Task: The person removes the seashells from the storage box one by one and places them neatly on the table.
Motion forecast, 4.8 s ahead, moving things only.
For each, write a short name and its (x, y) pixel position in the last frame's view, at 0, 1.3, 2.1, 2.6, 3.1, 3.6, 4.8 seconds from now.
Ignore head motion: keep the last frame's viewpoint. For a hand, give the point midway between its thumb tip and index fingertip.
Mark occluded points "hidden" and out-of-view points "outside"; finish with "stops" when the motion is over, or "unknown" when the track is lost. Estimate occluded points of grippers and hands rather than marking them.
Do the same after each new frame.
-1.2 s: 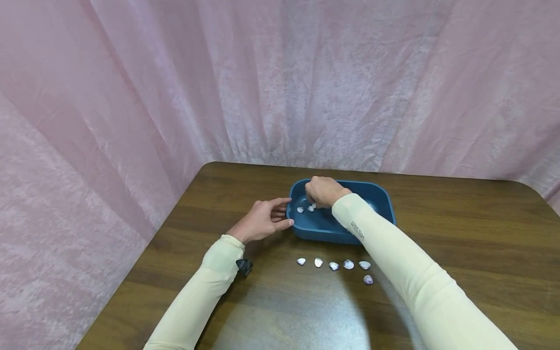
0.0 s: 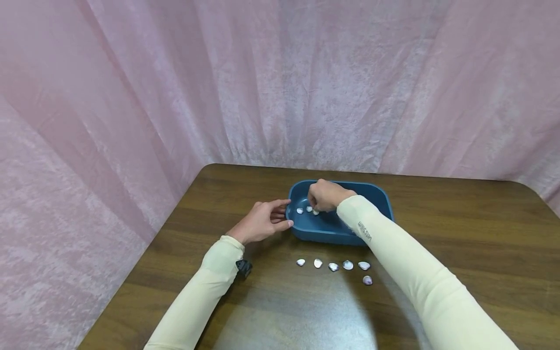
cream-white seashell: (316, 212) (333, 221) (345, 249) (352, 260) (353, 269) (352, 280) (352, 282)
right hand: (312, 209) (329, 219) (341, 246) (346, 258) (347, 266) (345, 277) (351, 279)

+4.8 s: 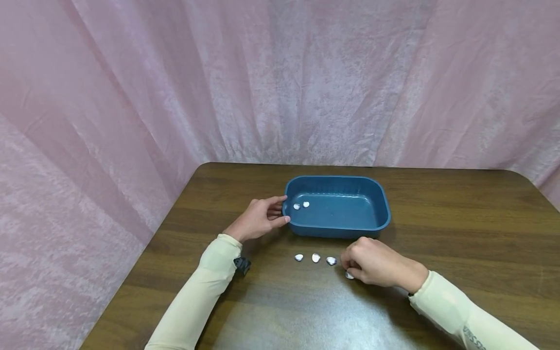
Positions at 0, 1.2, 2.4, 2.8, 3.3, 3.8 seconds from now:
right hand: (348, 273) (347, 267) (340, 264) (334, 255) (319, 232) (306, 214)

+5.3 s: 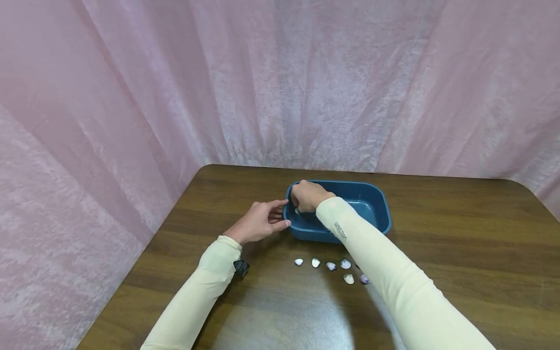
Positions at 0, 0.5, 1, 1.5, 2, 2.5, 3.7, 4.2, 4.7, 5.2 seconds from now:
white and lilac seashell: (297, 211) (298, 209) (302, 208) (306, 211) (317, 221) (323, 244) (333, 279) stops
right hand: (295, 209) (296, 207) (297, 205) (302, 209) (313, 221) (319, 243) (330, 277) (331, 276) (330, 267) (325, 252)

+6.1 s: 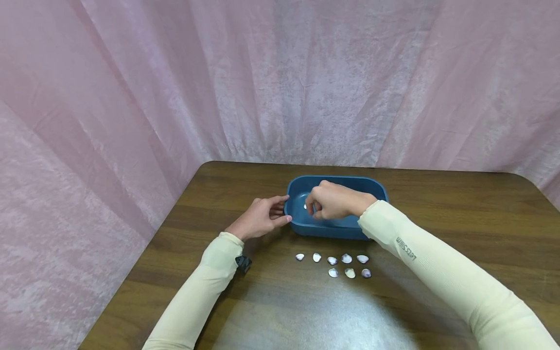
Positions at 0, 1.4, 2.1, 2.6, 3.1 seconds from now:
right hand: (309, 217) (303, 206) stops

